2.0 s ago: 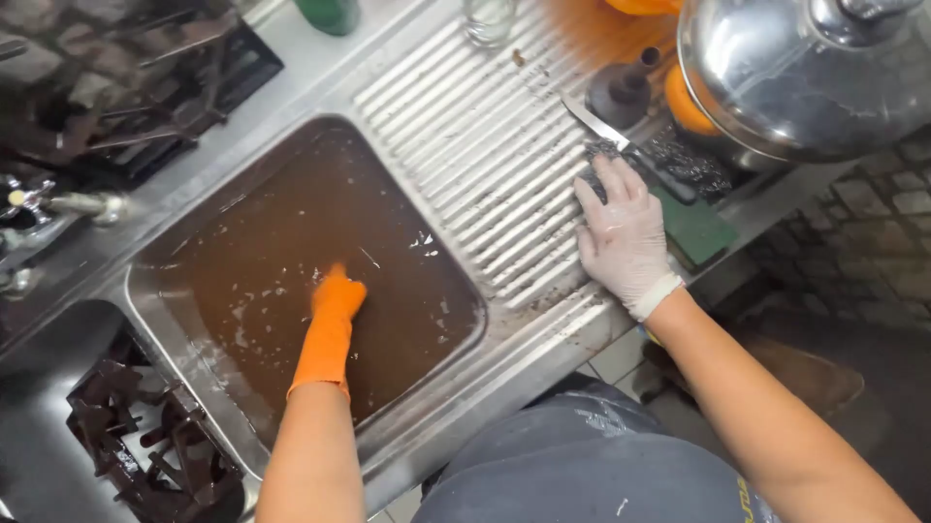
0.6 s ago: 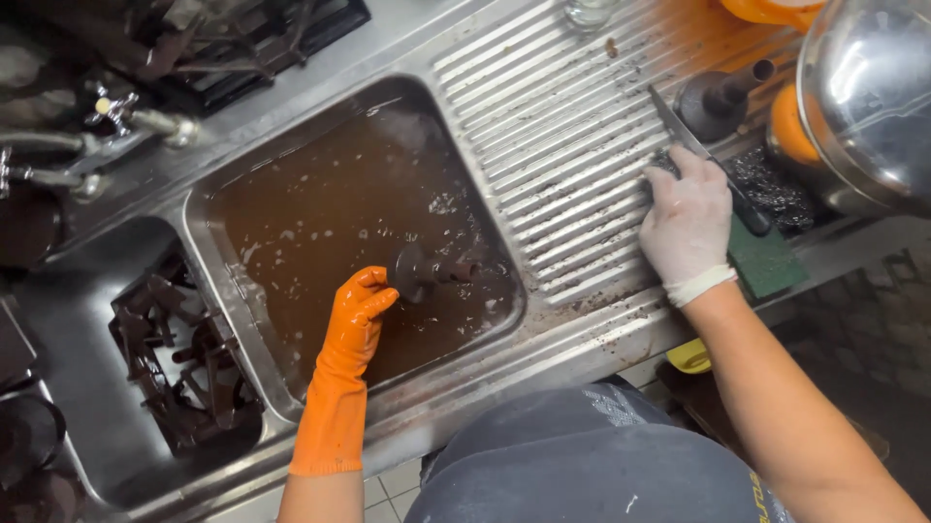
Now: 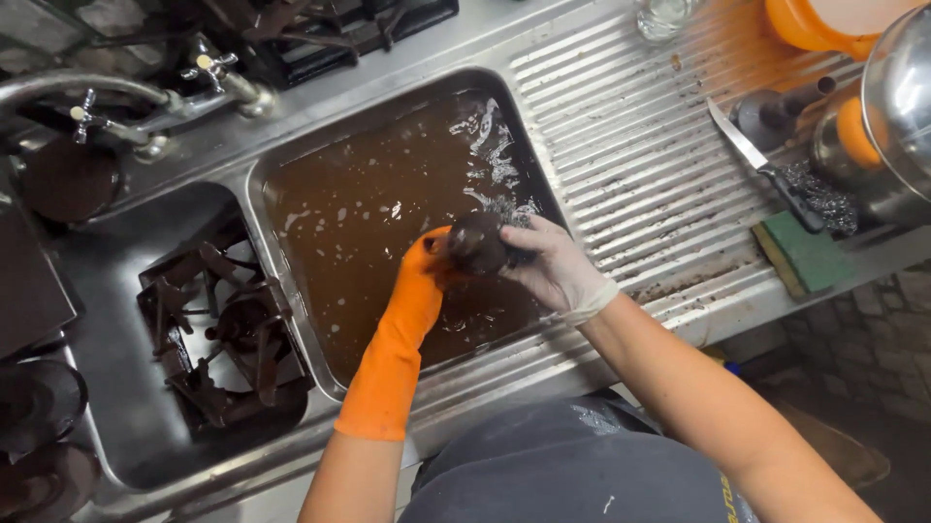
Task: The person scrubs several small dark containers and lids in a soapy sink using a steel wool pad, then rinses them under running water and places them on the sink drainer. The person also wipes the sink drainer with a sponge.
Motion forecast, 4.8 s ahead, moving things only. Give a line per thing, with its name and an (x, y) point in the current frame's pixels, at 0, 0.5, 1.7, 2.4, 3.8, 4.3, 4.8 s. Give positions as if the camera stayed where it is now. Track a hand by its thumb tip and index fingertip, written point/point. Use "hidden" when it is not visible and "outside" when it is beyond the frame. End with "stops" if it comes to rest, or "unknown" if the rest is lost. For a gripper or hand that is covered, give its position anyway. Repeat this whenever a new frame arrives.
small steel wool pad: (502, 230) (486, 209) hidden (413, 196) (423, 199) (417, 227) (411, 255)
dark funnel-shaped burner base: (474, 245) (402, 257) (408, 245) (410, 235) (408, 245) (399, 252) (383, 229)
left hand: (460, 256)/(462, 226) (390, 233)/(402, 224) (384, 214)/(396, 234) (408, 208)/(386, 184) (409, 216)/(388, 187) (352, 231)/(397, 212) (363, 202)/(374, 210)
right hand: (501, 227)/(498, 212) (494, 214)/(485, 199) (419, 251)/(425, 252) (417, 199)/(416, 199) (409, 211)/(408, 209) (397, 223)/(386, 212) (397, 264)/(399, 257)

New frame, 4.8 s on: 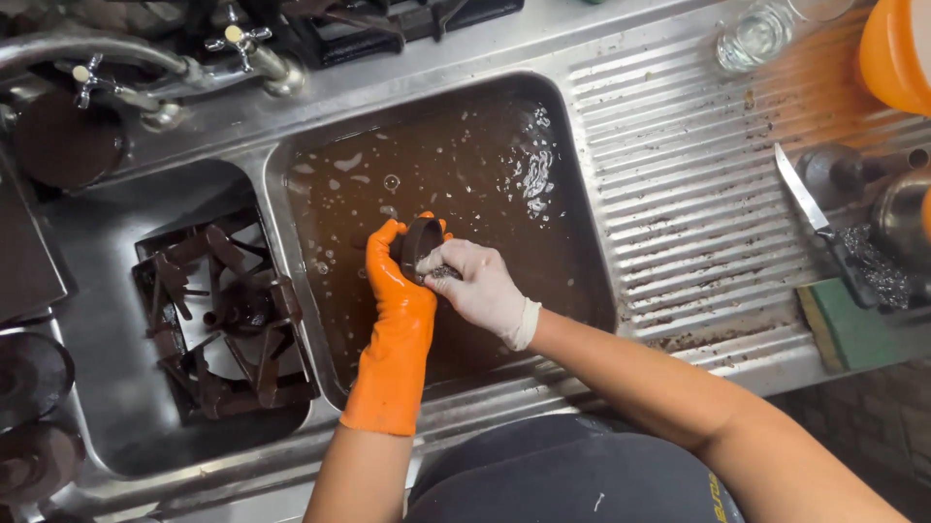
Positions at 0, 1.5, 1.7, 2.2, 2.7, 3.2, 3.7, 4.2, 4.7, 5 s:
small steel wool pad: (441, 273) (445, 287) (476, 267) (491, 246) (445, 228) (460, 244) (451, 247) (413, 269) (426, 236) (454, 280)
dark funnel-shaped burner base: (417, 247) (415, 243) (429, 242) (449, 246) (448, 271) (436, 268) (434, 280) (425, 303) (429, 281) (406, 265)
left hand: (400, 216)/(409, 224) (444, 219)/(415, 222) (423, 219)/(427, 222) (411, 232)/(448, 217) (457, 238)/(450, 235) (421, 224)/(423, 257) (414, 217)/(420, 249) (416, 203)/(427, 230) (402, 205)/(421, 223) (394, 175)/(416, 187)
right hand: (423, 280)/(427, 273) (428, 257)/(425, 254) (460, 234)/(454, 234) (461, 252)/(461, 238) (447, 240)/(447, 231) (475, 248)/(466, 242) (461, 251)/(444, 242) (423, 276)/(413, 269) (435, 244)/(416, 226) (466, 301)/(449, 284)

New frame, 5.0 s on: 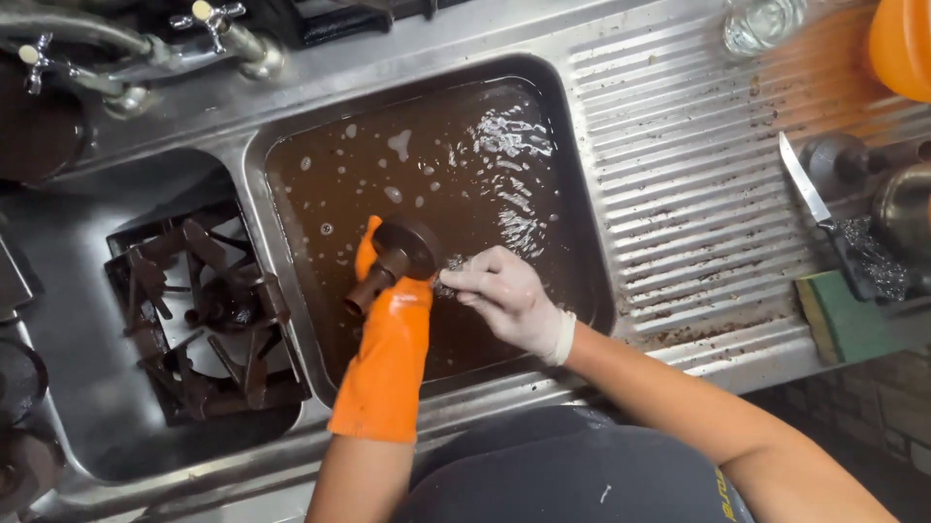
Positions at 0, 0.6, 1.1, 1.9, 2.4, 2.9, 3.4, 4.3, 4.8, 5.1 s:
small steel wool pad: (449, 276) (469, 229) (460, 258) (603, 238) (588, 269) (628, 263) (706, 274) (736, 278) (682, 284) (649, 284)
dark funnel-shaped burner base: (397, 257) (420, 217) (443, 227) (432, 218) (403, 226) (440, 196) (522, 120) (660, 39) (679, 39) (679, 39)
left hand: (382, 162)/(407, 175) (376, 187)/(402, 188) (387, 206)/(420, 209) (432, 211)/(414, 211) (408, 255)/(402, 236) (444, 216)/(435, 214) (521, 115)/(501, 115) (658, 20)/(656, 17) (421, 144)/(408, 129) (391, 226)/(371, 215)
right hand: (462, 298)/(444, 280) (476, 250)/(462, 225) (467, 271)/(457, 254) (609, 253)/(608, 230) (578, 276)/(576, 255) (616, 269)/(615, 247) (689, 274)/(687, 253) (730, 280)/(722, 255) (669, 288)/(664, 263) (640, 291)/(635, 265)

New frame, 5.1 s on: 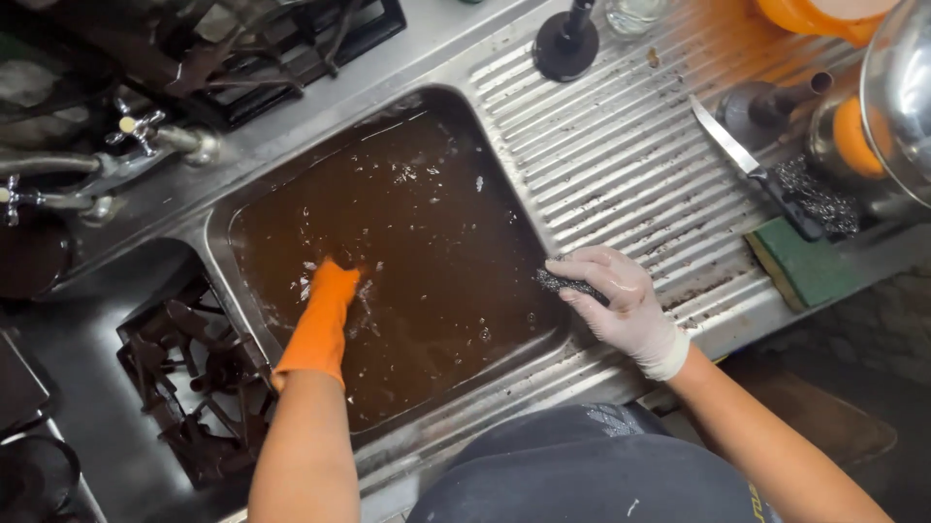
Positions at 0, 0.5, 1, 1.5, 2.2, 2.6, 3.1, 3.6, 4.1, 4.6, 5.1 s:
small steel wool pad: (564, 283) (560, 284) (571, 289) (523, 284) (387, 293) (375, 231) hidden hidden hidden hidden hidden
small embossed burner cap: hidden hidden hidden (386, 321) (388, 271) (382, 273) (416, 290) (389, 291) (379, 293) (366, 296) (389, 317)
left hand: (360, 270)/(342, 264) (405, 280)/(393, 274) (405, 338)/(390, 317) (386, 323)/(374, 307) (382, 248)/(416, 230) (338, 274)/(369, 222) (366, 250)/(399, 250) (336, 265)/(364, 258) (312, 244)/(350, 241) (316, 248)/(367, 246) (335, 279)/(374, 271)
right hand: (558, 291)/(548, 268) (551, 292)/(542, 272) (561, 296)/(554, 276) (522, 301)/(509, 269) (397, 315)/(378, 284) (378, 245)/(370, 227) (384, 236)/(403, 244) (362, 252)/(379, 253) (367, 254)/(386, 256) (362, 316)/(377, 316) (363, 291)/(378, 286)

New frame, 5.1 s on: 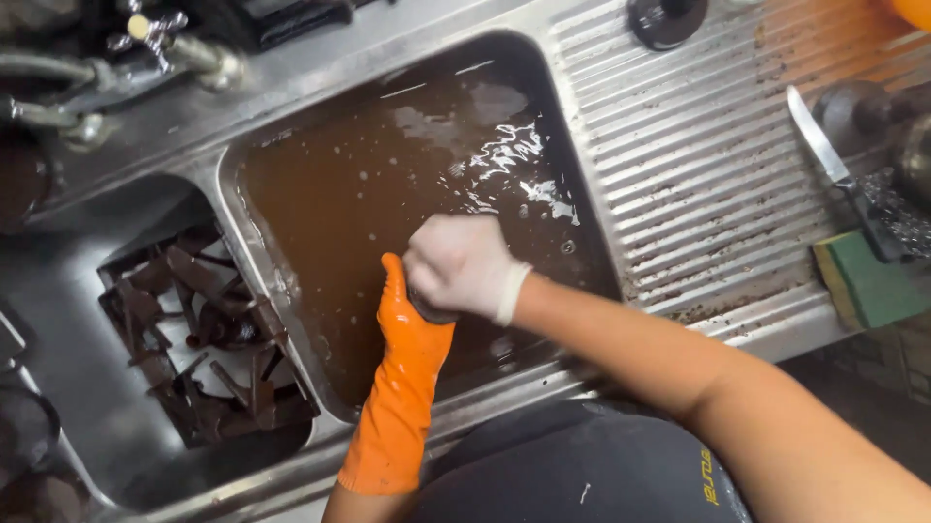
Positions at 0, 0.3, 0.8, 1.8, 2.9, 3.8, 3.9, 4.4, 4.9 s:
small steel wool pad: hidden hidden (644, 304) (813, 299) (768, 287) (614, 259) (556, 262) (460, 298) (441, 192)
small embossed burner cap: (432, 296) (421, 289) (469, 204) (571, 22) (591, 21) stops
larger dark burner cap: hidden hidden hidden hidden hidden (449, 253) (445, 255) (431, 271) (466, 282)
left hand: (382, 251)/(424, 245) (351, 261)/(433, 233) (433, 265)/(402, 225) outside (477, 231)/(471, 198) (433, 252)/(421, 235) (430, 253)/(427, 240) (407, 237)/(455, 218) (418, 236)/(465, 243)
right hand: (415, 268)/(433, 265) (513, 271)/(532, 275) (621, 289)/(633, 305) (788, 273)/(781, 296) (738, 267)/(734, 288) (613, 254)/(607, 246) (569, 244)/(559, 242) (455, 315)/(460, 295) (422, 202)/(445, 199)

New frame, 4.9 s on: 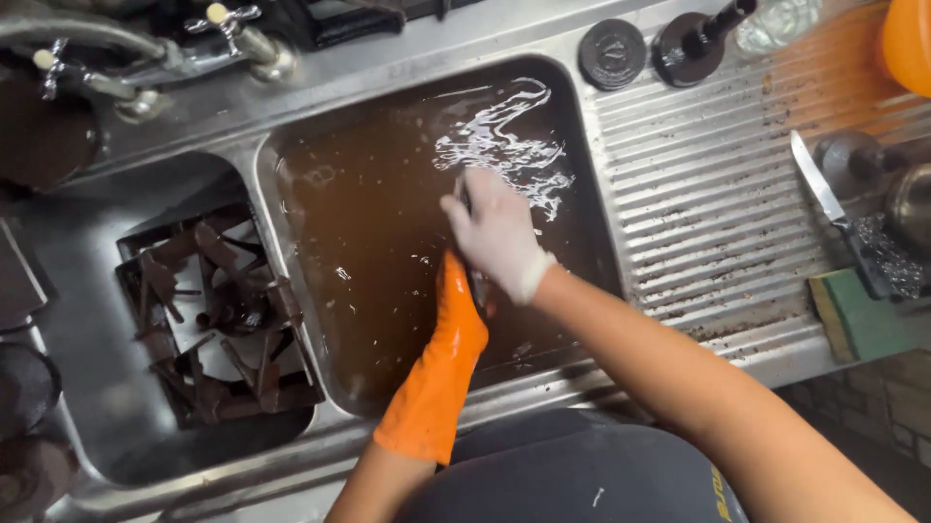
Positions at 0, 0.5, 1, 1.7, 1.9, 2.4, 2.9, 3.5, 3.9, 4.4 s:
small steel wool pad: (463, 193) (444, 223) (456, 289) (460, 237) (462, 222) (538, 205) (442, 231) (433, 218) hidden hidden
larger dark burner cap: (476, 283) (467, 292) (443, 264) (449, 276) (451, 277) (458, 271) (447, 267) (443, 272) (436, 267) (427, 261)
left hand: (436, 235)/(477, 247) (431, 233)/(472, 248) (413, 232)/(455, 250) (445, 254)/(463, 267) (438, 244)/(449, 236) (401, 236)/(474, 217) (394, 232)/(440, 208) (406, 232)/(441, 216) (397, 243)/(428, 228) (371, 233)/(430, 211)
right hand: (444, 201)/(465, 201) (438, 220)/(452, 223) (440, 288)/(456, 290) (450, 249)/(465, 251) (449, 224)/(461, 230) (548, 177)/(546, 189) (444, 219)/(455, 232) (433, 214)/(443, 215) (410, 235)/(424, 237) (447, 264)/(457, 265)

